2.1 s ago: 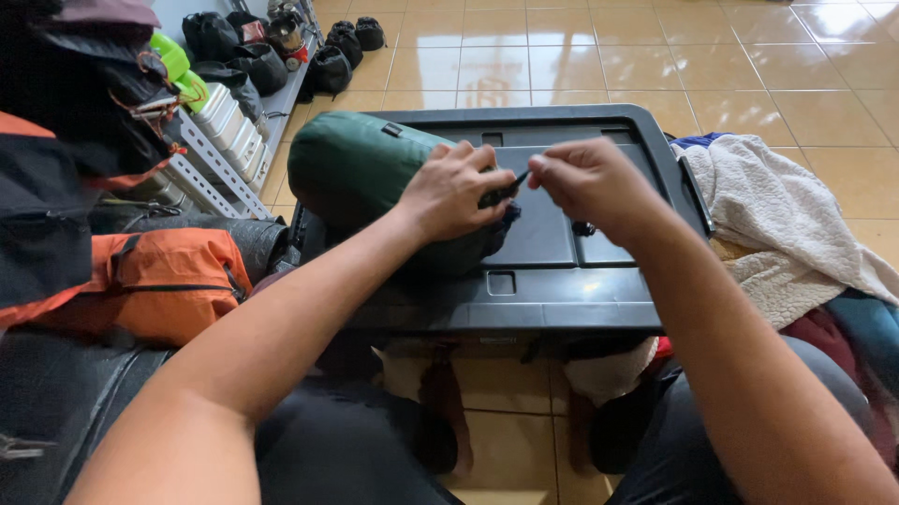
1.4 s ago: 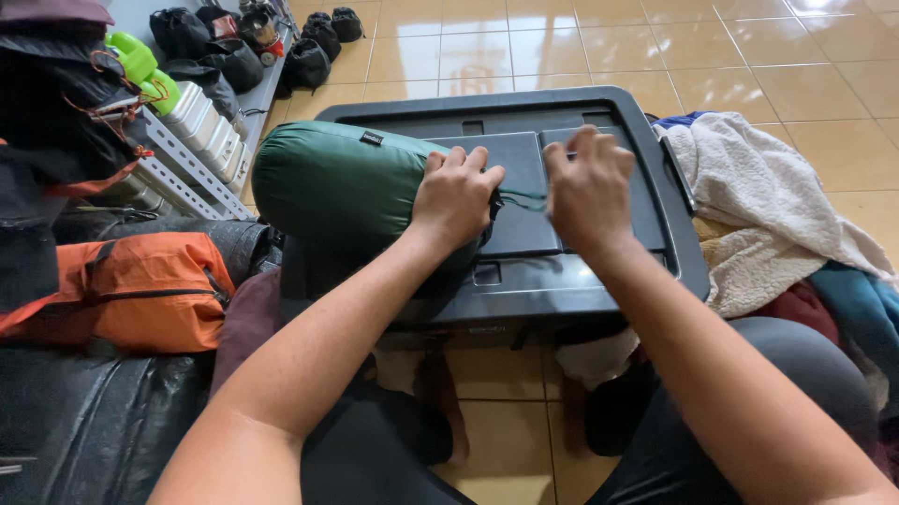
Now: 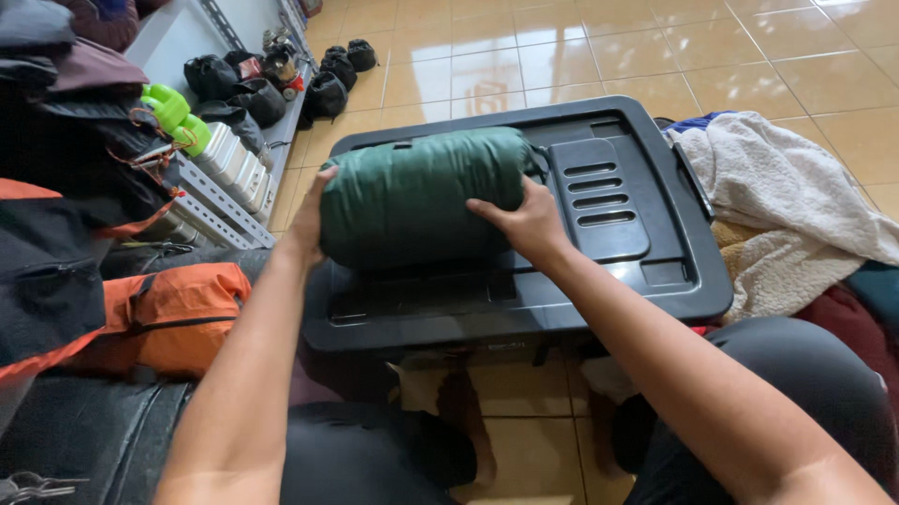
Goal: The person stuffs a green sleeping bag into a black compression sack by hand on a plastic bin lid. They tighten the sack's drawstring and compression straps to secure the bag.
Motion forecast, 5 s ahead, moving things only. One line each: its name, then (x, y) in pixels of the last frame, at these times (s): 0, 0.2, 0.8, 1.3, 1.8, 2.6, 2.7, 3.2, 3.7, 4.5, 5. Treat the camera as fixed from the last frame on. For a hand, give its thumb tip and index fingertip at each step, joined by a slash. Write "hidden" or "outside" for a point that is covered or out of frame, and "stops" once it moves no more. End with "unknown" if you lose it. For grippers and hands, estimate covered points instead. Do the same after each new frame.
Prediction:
green sleeping bag in drawstring sack: (426, 196) (433, 199) (414, 250) (408, 251) (381, 247) (385, 246) (383, 244) (385, 241) (407, 238) (412, 242) (388, 247)
left hand: (341, 164)/(364, 178) (350, 165)/(348, 173) (535, 228)/(516, 190) (543, 201)/(514, 203) (510, 191)/(493, 190) (501, 263)/(494, 211) (501, 263)/(494, 215) (506, 275)/(500, 220) (531, 244)/(522, 186) (524, 194)/(528, 183) (519, 249)/(506, 215)
right hand: (466, 202)/(487, 195) (477, 202)/(484, 202) (493, 239)/(506, 233) (492, 237)/(491, 221) (479, 245)/(476, 238) (502, 233)/(493, 242) (497, 229)/(493, 234) (513, 224)/(507, 233) (552, 153)/(555, 170) (605, 117)/(620, 135) (569, 214)/(562, 216)

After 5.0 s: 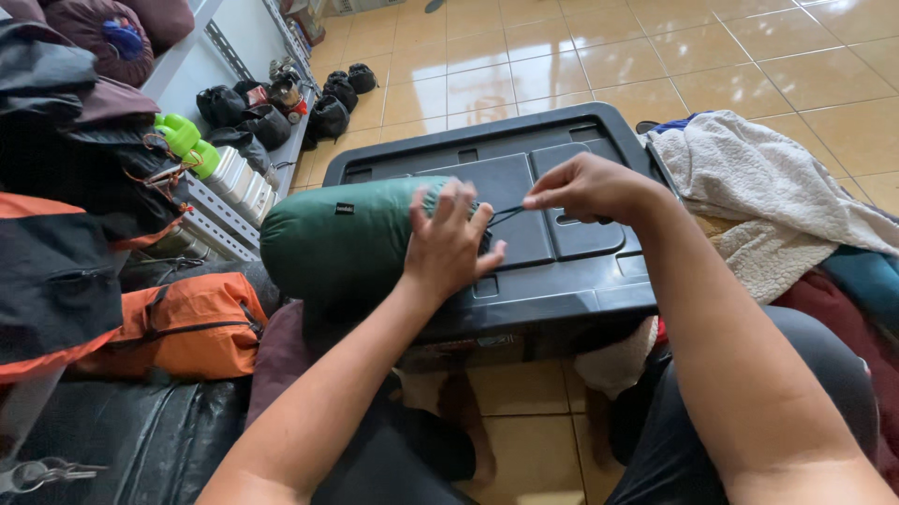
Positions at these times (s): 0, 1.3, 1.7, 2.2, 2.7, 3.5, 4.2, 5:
green sleeping bag in drawstring sack: (374, 241) (408, 173) (401, 172) (430, 164) (417, 167) (413, 164) (414, 178) (414, 204)
left hand: (496, 241)/(482, 210) (442, 221)/(442, 182) (428, 217)/(455, 182) (490, 228)/(488, 213) (458, 247)/(480, 202) (475, 236)/(473, 190) (474, 228)/(491, 196) (492, 263)/(513, 200)
right hand: (535, 204)/(530, 207) (480, 246)/(482, 266) (473, 260)/(485, 275) (448, 262)/(453, 269) (546, 207)/(538, 213) (525, 212)/(516, 218) (519, 213)/(511, 223) (567, 154)/(557, 164)

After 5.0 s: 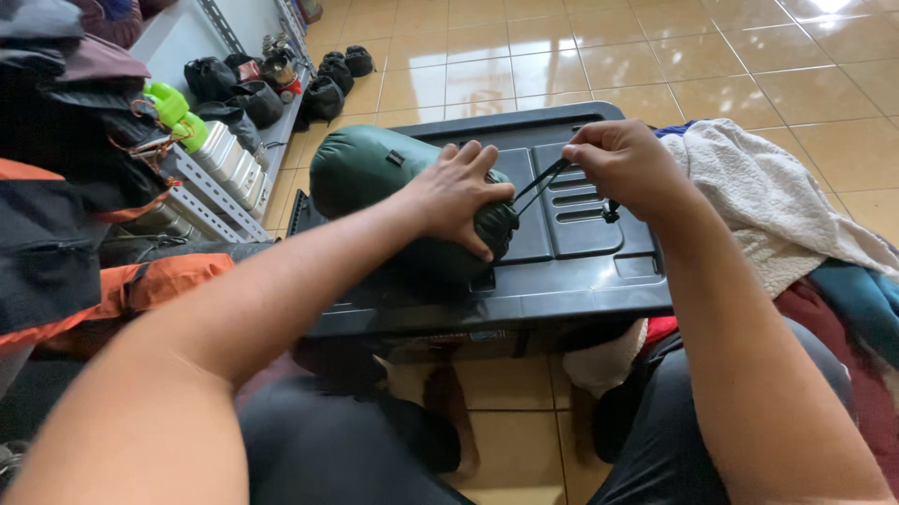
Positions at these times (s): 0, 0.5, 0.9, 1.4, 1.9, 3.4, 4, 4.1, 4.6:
green sleeping bag in drawstring sack: (410, 196) (396, 212) (393, 217) (396, 224) (395, 228) (392, 227) (396, 225) stops
left hand: (486, 260)/(510, 197) (505, 225)/(499, 201) (505, 231)/(505, 216) (506, 232)/(506, 213) (523, 231)/(506, 198) (511, 220)/(504, 213) (518, 211)/(501, 214) (531, 212)/(503, 207) (525, 212)/(515, 197)
right hand: (569, 153)/(558, 162) (541, 169)/(540, 183) (517, 247)/(525, 225) (517, 212)/(521, 227) (529, 202)/(529, 213) (618, 205)/(607, 190) (534, 201)/(528, 190) stops

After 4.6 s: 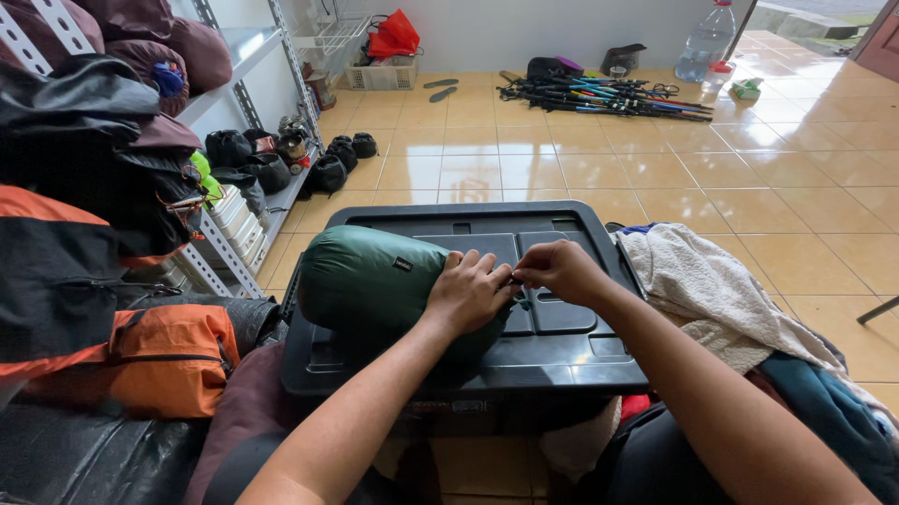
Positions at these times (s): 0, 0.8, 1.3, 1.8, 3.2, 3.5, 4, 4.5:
green sleeping bag in drawstring sack: (400, 290) (403, 286) (405, 282) (405, 284) (403, 283) (404, 285) (415, 267) (421, 262)
left hand: (513, 289)/(504, 276) (517, 287)/(502, 278) (512, 297)/(501, 287) (522, 306)/(498, 290) (511, 294)/(501, 292) (511, 291)/(502, 274) (350, 224)/(337, 214) (338, 227)/(334, 238)
right hand: (519, 275)/(515, 275) (592, 213)/(590, 213) (510, 288)/(503, 279) (531, 308)/(530, 296) (516, 305)/(510, 296) (521, 307)/(524, 275) (489, 287)/(504, 284) (475, 267)/(518, 234)

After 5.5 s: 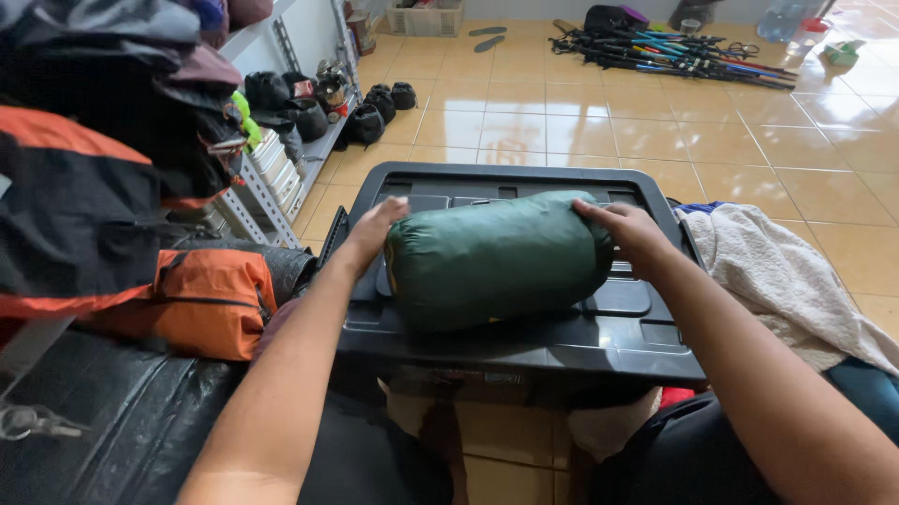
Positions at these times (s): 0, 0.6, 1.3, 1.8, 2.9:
green sleeping bag in drawstring sack: (499, 260) (501, 270) (490, 261) (462, 260) outside
left hand: (406, 193)/(411, 202) (458, 239)/(441, 246) (400, 215)/(389, 269) (362, 274)/(343, 251) outside
right hand: (574, 200)/(589, 212) (560, 205)/(607, 194) (558, 229)/(572, 226) (518, 226)/(538, 218) (351, 453)/(366, 416)

